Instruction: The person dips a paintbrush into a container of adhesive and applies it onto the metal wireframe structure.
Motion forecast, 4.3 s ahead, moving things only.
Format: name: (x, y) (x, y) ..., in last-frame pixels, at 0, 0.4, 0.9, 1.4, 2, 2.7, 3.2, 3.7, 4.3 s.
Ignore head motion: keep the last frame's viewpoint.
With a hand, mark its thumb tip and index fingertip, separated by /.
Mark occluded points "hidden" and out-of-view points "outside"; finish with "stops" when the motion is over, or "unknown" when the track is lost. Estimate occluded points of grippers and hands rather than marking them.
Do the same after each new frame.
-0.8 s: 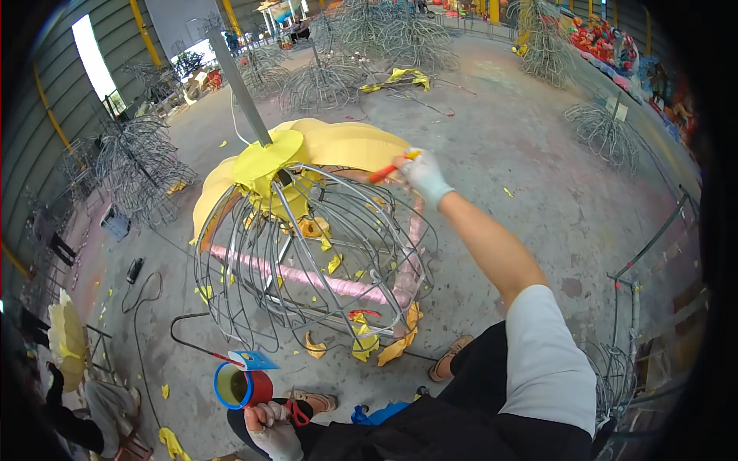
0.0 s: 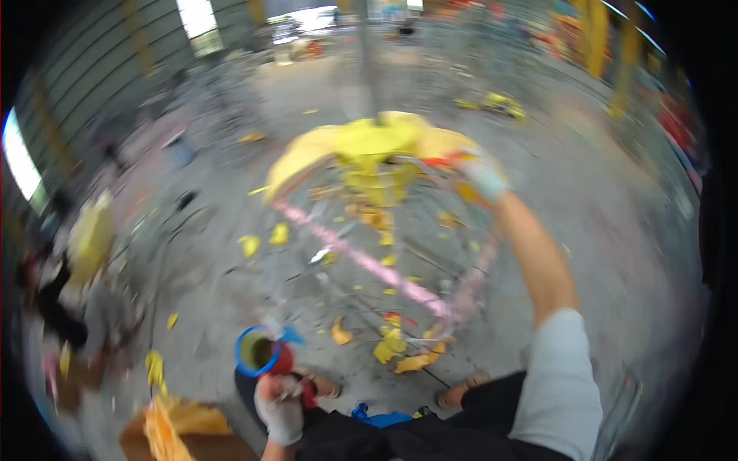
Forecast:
red paintbrush with yellow tip: (445, 161) (506, 216) (518, 271) (523, 284) (507, 302) (505, 316) (494, 333) (473, 360) (494, 339)
red adhesive cup with blue rim: (264, 354) (266, 364) (267, 381) (304, 388) (309, 384) (314, 384) (315, 386) (322, 389) (336, 389)
left hand: (267, 377)/(276, 393) (271, 386)/(281, 404) (273, 405)/(284, 422) (296, 409)/(301, 426) (298, 407)/(304, 425) (306, 406)/(311, 424) (308, 409)/(312, 426) (312, 412)/(316, 429) (326, 412)/(328, 429)
right hand: (452, 166)/(448, 162) (527, 212)/(523, 213) (504, 263)/(497, 264) (531, 288)/(533, 286) (513, 305)/(514, 300) (508, 323)/(510, 321) (497, 336)/(498, 336) (484, 355)/(485, 357) (507, 344)/(504, 345)

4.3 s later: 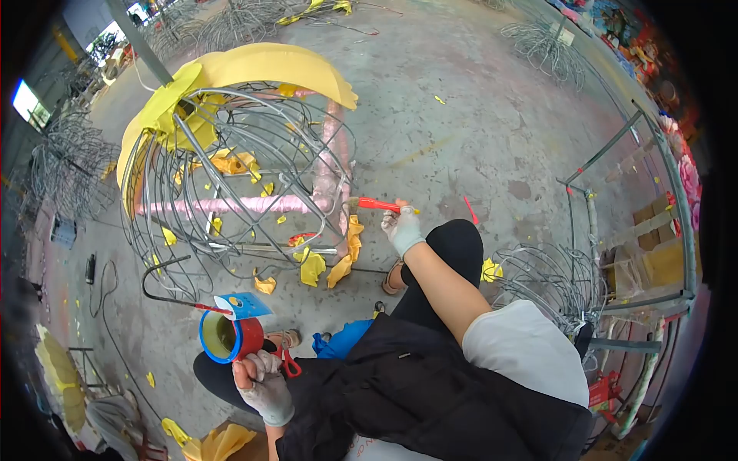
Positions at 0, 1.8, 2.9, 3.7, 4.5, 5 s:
red paintbrush with yellow tip: (382, 205) (373, 140) (369, 114) (384, 149) (376, 226) (331, 268)
red adhesive cup with blue rim: (231, 335) hidden (225, 332) (217, 343) (219, 360) (219, 356)
right hand: (399, 203)/(397, 205) (370, 147)/(370, 139) (377, 105)/(377, 104) (389, 145)/(391, 150) (380, 231)/(383, 239) (339, 273)/(338, 270)

